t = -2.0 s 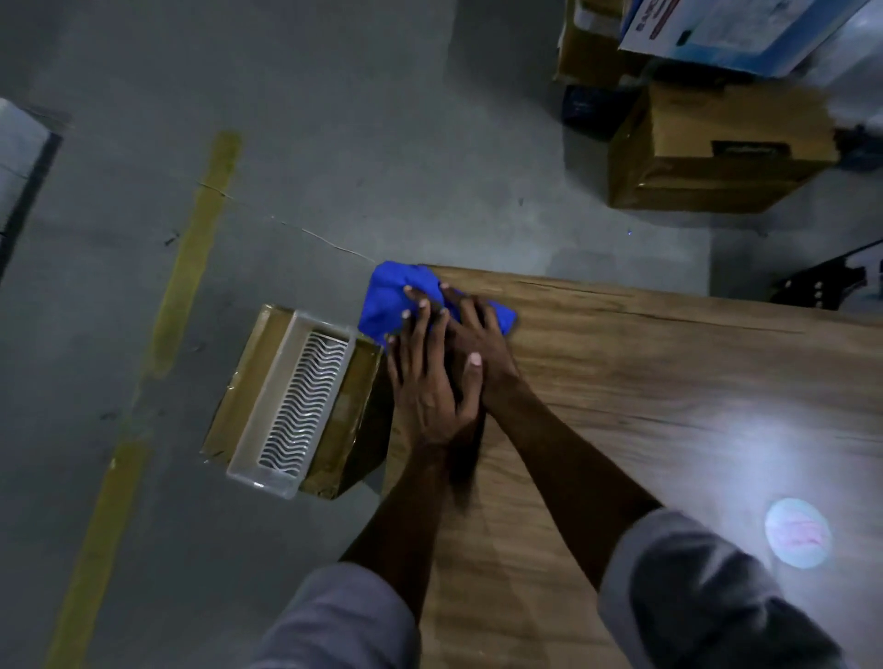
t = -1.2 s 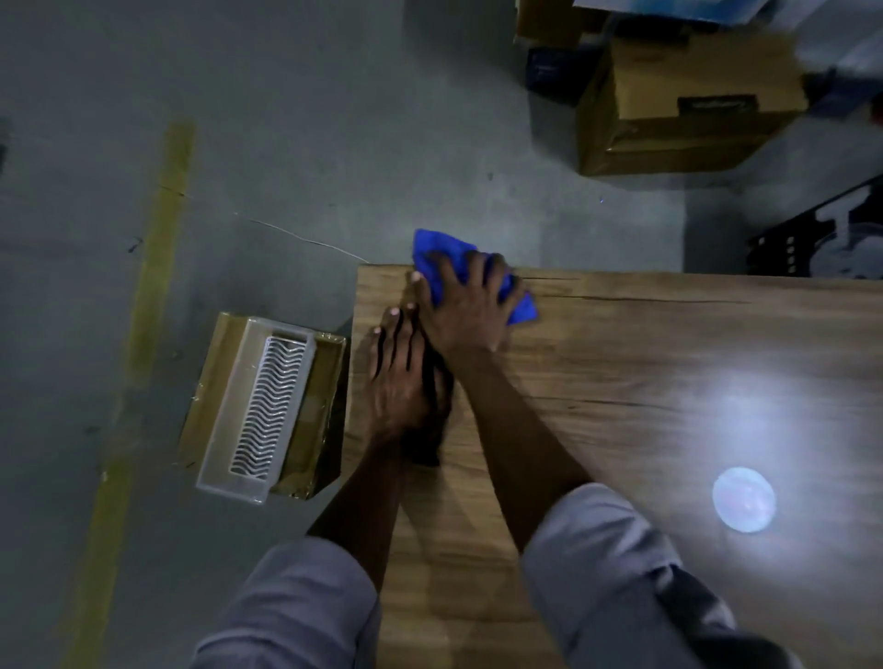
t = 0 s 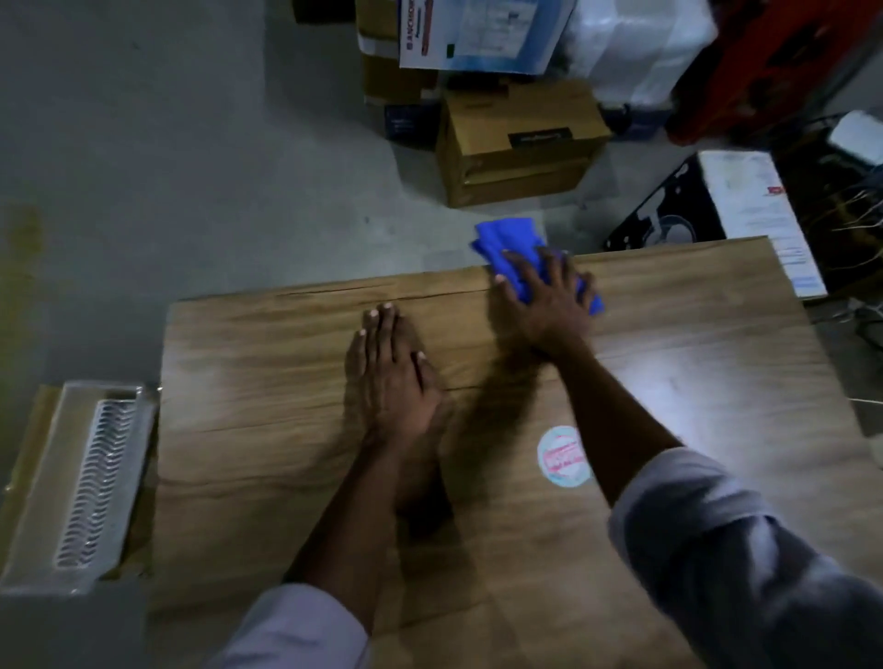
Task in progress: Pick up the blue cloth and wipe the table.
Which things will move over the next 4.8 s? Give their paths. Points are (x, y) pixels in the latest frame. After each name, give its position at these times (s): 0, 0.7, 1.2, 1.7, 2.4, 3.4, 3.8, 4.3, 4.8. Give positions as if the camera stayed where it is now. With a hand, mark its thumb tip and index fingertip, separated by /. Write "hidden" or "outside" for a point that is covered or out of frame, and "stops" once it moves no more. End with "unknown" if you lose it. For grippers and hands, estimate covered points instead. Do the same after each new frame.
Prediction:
blue cloth: (527, 259) (591, 254) (601, 266) (565, 527) outside outside outside outside outside
left hand: (418, 357)/(399, 318) (472, 340)/(447, 300) (479, 345)/(448, 305) (534, 504)/(531, 492) outside outside outside outside outside
right hand: (505, 281)/(514, 253) (577, 261)/(574, 246) (587, 293)/(586, 270) (631, 504)/(555, 485) outside outside outside outside outside

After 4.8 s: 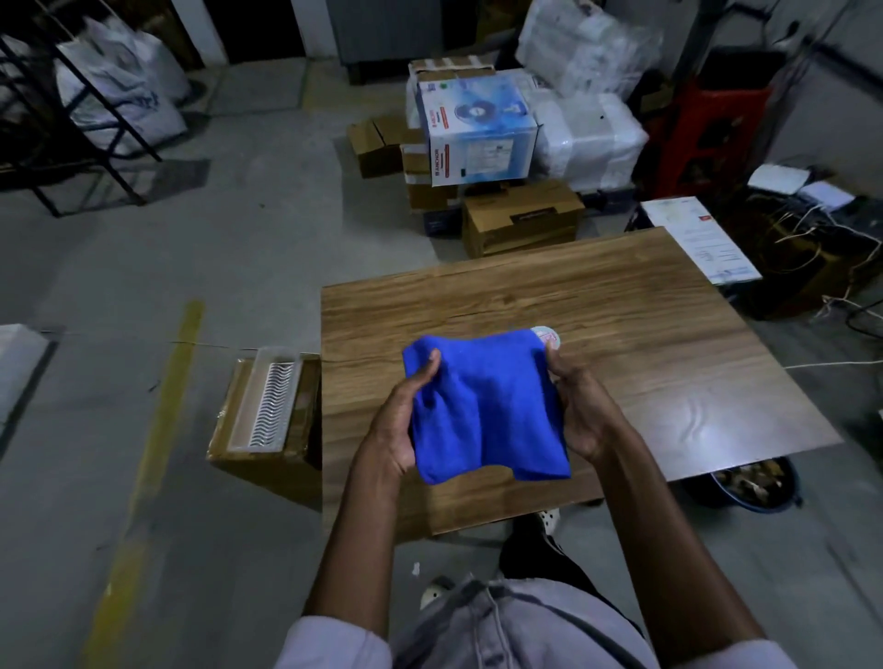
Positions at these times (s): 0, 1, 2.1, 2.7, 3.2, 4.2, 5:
blue cloth: (486, 403) (510, 387) (462, 425) (442, 393) (457, 421) (441, 426) (427, 397)
left hand: (448, 359)/(472, 373) (455, 343)/(446, 325) (478, 359)/(483, 341) (450, 344)/(447, 336) (450, 363)/(443, 352) (440, 352)/(457, 370) (399, 350)/(430, 350)
right hand: (539, 353)/(511, 364) (537, 342)/(535, 334) (454, 412)/(450, 375) (450, 393)/(458, 339) (444, 413)/(443, 371) (440, 400)/(434, 399) (431, 402)/(446, 363)

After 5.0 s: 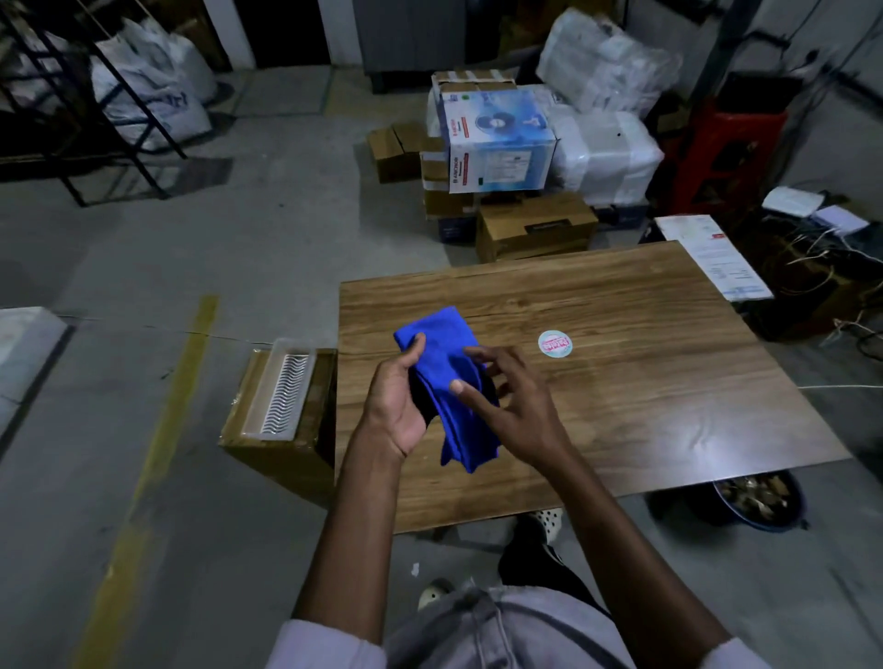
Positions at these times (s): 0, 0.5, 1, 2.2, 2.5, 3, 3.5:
blue cloth: (450, 383) (472, 399) (469, 385) (438, 346) (439, 327) (361, 329) (265, 373)
left hand: (425, 337)/(454, 339) (444, 349)/(466, 348) (407, 345)/(428, 342) (415, 296)/(415, 296) (424, 278)/(419, 276) (363, 360)/(352, 349) (260, 403)/(246, 411)
right hand: (455, 387)/(469, 352) (489, 359)/(483, 340) (520, 343)/(513, 316) (438, 386)/(439, 374) (449, 352)/(448, 333) (360, 306)/(368, 293) (279, 343)/(281, 334)

